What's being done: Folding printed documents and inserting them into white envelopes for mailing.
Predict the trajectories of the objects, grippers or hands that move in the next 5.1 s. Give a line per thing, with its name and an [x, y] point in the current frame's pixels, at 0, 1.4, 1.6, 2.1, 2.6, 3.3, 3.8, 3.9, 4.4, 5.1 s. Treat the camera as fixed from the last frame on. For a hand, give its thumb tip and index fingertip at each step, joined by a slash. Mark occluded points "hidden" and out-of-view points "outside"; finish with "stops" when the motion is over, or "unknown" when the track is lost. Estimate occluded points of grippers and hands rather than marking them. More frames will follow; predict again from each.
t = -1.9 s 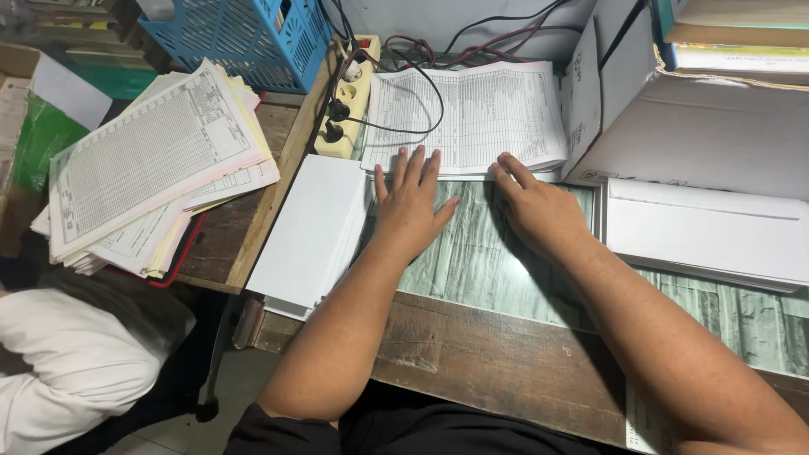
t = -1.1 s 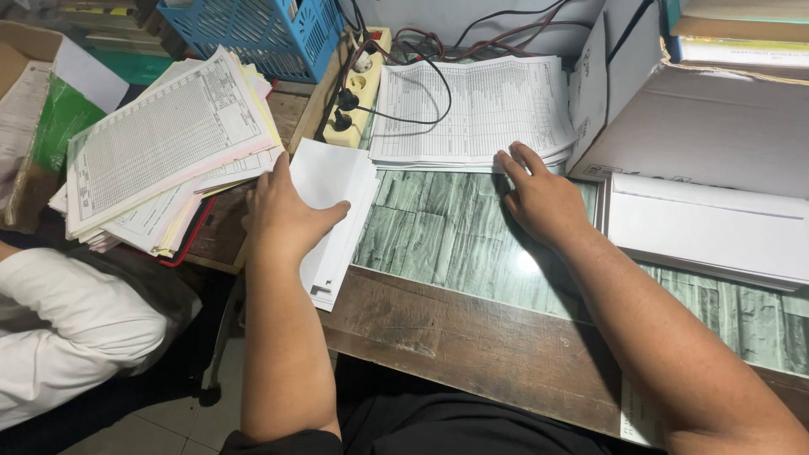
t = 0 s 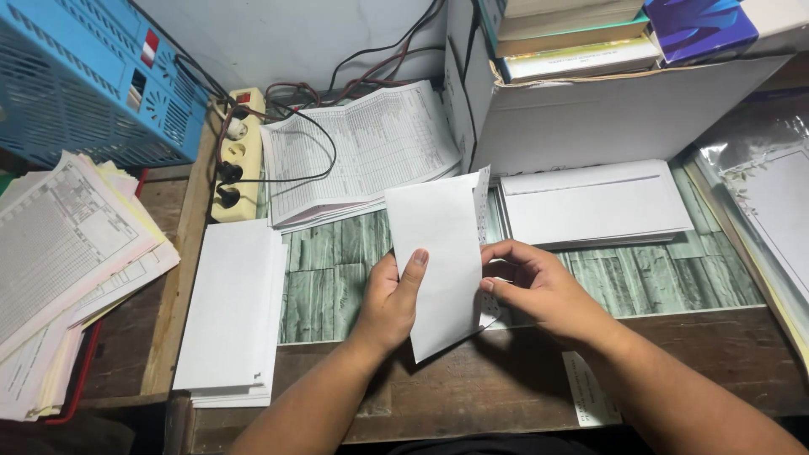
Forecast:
white envelope: [437, 263] [463, 255] [459, 243] [592, 232] [579, 204] stops
pale green printed form: hidden [447, 277] [450, 280] [437, 279] [438, 278] [458, 286] [431, 296] [438, 293] [426, 263] [436, 299]
left hand: [425, 240]/[434, 270] [414, 267]/[429, 285] [411, 267]/[427, 278] [417, 250]/[419, 255] [417, 250]/[418, 262] [453, 269]/[440, 254] [464, 289]/[442, 260] [466, 283]/[441, 255] [408, 248]/[377, 227] [429, 358]/[444, 350]
right hand: [484, 282]/[478, 259] [505, 264]/[494, 245] [487, 275]/[477, 256] [563, 267]/[592, 200] [567, 276]/[550, 203] [482, 295]/[483, 258] [445, 349]/[433, 263] [461, 323]/[444, 263] [506, 263]/[510, 249] [496, 270]/[476, 223]

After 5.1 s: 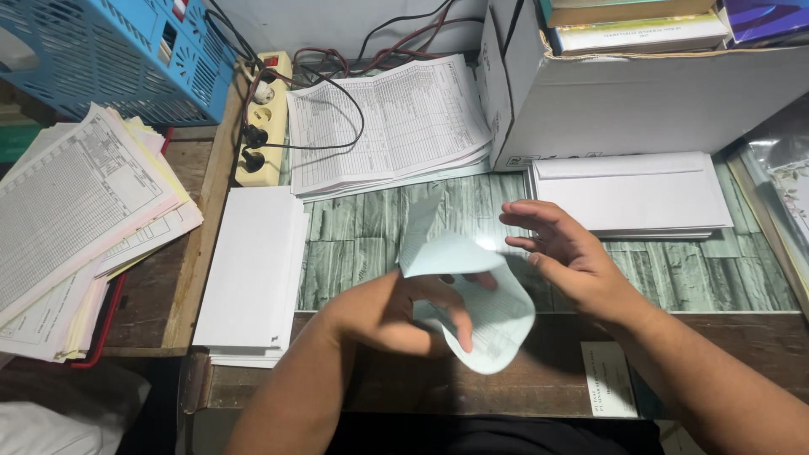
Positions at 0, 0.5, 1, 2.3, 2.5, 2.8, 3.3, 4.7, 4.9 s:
pale green printed form: [468, 284] [462, 307] [444, 335] [467, 336] [470, 332] [477, 329] stops
left hand: [457, 345]/[473, 337] [451, 402]/[451, 386] [456, 407]/[440, 367] [436, 360]/[399, 268] [442, 356]/[414, 265] [485, 377]/[480, 285] [442, 366]/[411, 270] [483, 391]/[470, 316] [471, 389]/[448, 305]
right hand: [529, 259]/[513, 208] [519, 299]/[492, 244] [589, 372]/[548, 315] [494, 376]/[514, 290] [493, 352]/[519, 284] [481, 352]/[488, 272] [526, 357]/[549, 272] [483, 367]/[482, 305] [489, 384]/[500, 303]

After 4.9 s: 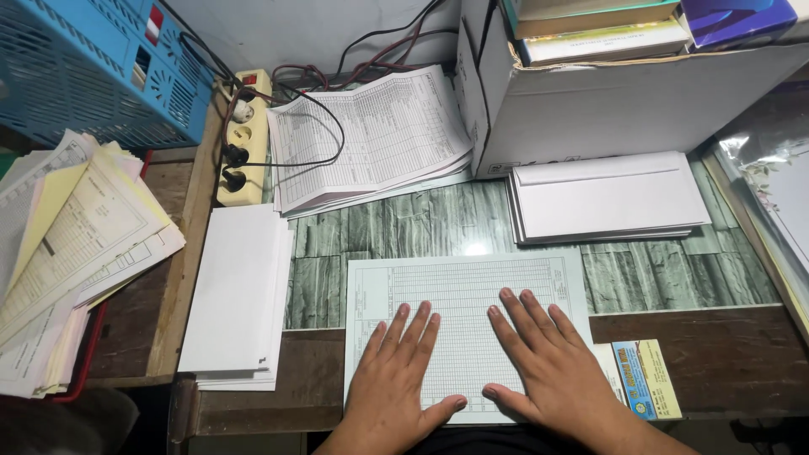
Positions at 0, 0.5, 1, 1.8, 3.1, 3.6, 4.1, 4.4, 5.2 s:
pale green printed form: [468, 336] [464, 341] [444, 347] [348, 141] [357, 144] [365, 136] stops
white envelope: [230, 288] [230, 288] [230, 288] [230, 288] [230, 288] [230, 288] [229, 283] [249, 244] [373, 209]
left hand: [466, 398]/[438, 315] [440, 423]/[376, 314] [361, 450]/[378, 420] [241, 262]/[264, 215] [372, 227]/[348, 199] [292, 251]/[218, 215] [237, 275]/[159, 243] [233, 265]/[224, 200] [365, 202]/[345, 205]
right hand: [483, 392]/[489, 311] [516, 443]/[497, 357] [557, 400]/[511, 376] [456, 177]/[444, 168] [427, 186]/[405, 171] [426, 214]/[394, 189] [428, 219]/[397, 190] [401, 254]/[360, 249] [400, 223]/[402, 202]

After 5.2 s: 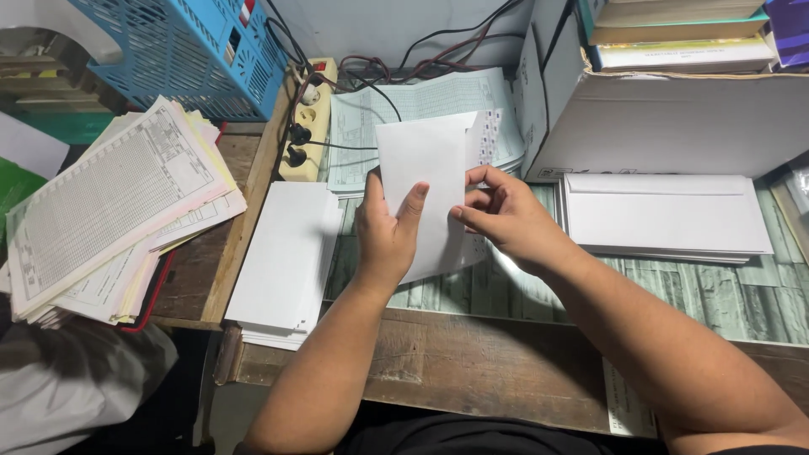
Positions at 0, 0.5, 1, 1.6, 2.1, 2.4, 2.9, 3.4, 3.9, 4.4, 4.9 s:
white envelope: [427, 196] [412, 194] [444, 142] [513, 192] outside [664, 208] [657, 210] stops
white printed form: hidden [507, 168] [444, 221] [430, 259] [458, 255] [462, 247] [496, 250] [496, 274] [509, 280] [550, 282] [501, 331]
left hand: [427, 184]/[407, 186] [375, 173]/[372, 155] [434, 183]/[451, 203] [425, 232]/[457, 184] [447, 217]/[457, 214] [449, 212]/[458, 208] [480, 241]/[483, 229] [506, 272]/[493, 249] [504, 229]/[494, 238] [431, 298]/[451, 275] [401, 332]/[418, 339]
right hand: [452, 211]/[456, 192] [515, 150]/[508, 149] [480, 172]/[460, 174] [538, 208]/[513, 168] outside [632, 256]/[617, 204] [593, 248]/[577, 225] [515, 307]/[521, 241] [543, 290]/[524, 242] [697, 296]/[681, 278] [602, 343]/[577, 318]

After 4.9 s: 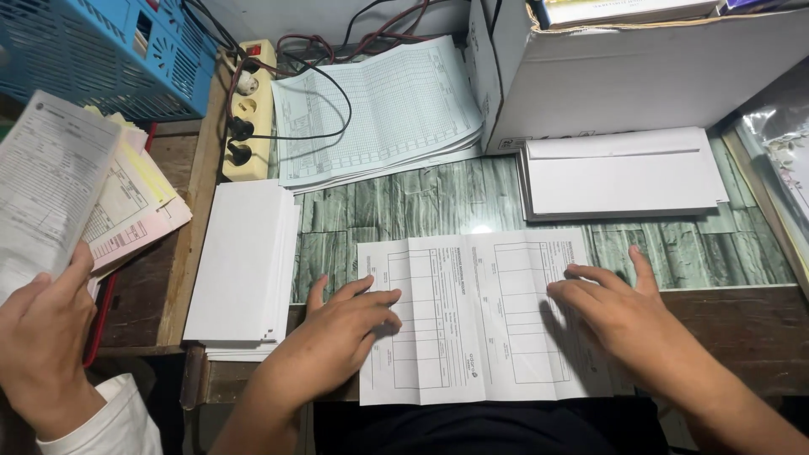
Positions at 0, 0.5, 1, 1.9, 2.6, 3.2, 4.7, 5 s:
left hand: [374, 332]/[394, 335] [454, 322]/[483, 276] [445, 341]/[416, 259] [456, 337]/[419, 252] [470, 373]/[437, 286] [497, 348]/[467, 275] [487, 328]/[463, 252] [467, 331]/[428, 242]
right hand: [579, 314]/[552, 292] [519, 313]/[484, 274] [526, 349]/[541, 266] [518, 339]/[526, 257] [500, 385]/[512, 299] [493, 344]/[499, 278] [489, 333]/[489, 259] [499, 331]/[520, 248]

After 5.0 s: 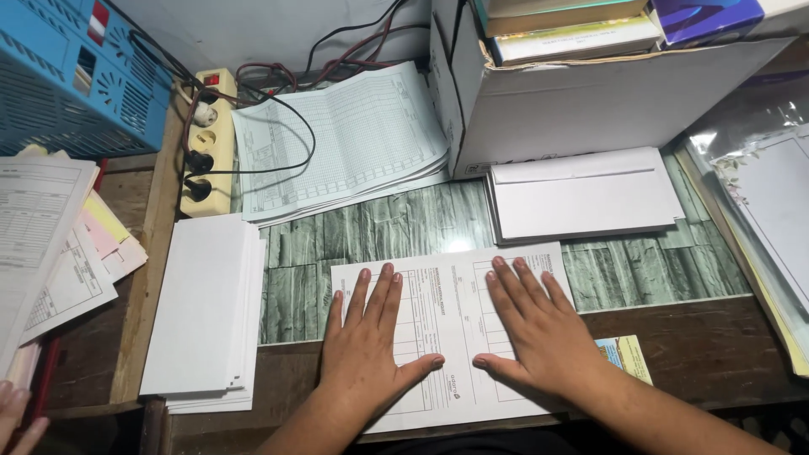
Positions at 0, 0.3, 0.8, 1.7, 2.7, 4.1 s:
white printed form: [451, 336] [452, 338] [442, 350] [284, 203] [319, 169] [328, 158]
white envelope: [193, 305] [193, 305] [193, 305] [193, 305] [193, 305] [191, 326]
left hand: [442, 360]/[396, 275] [433, 430]/[393, 304] [354, 428]/[351, 428] [156, 301]/[155, 287] [329, 266]/[317, 233] [240, 329]/[136, 301]
right hand: [475, 359]/[490, 274] [520, 426]/[499, 339] [532, 423]/[491, 369] [462, 191]/[409, 167] [430, 197]/[404, 165] [405, 233]/[373, 194]

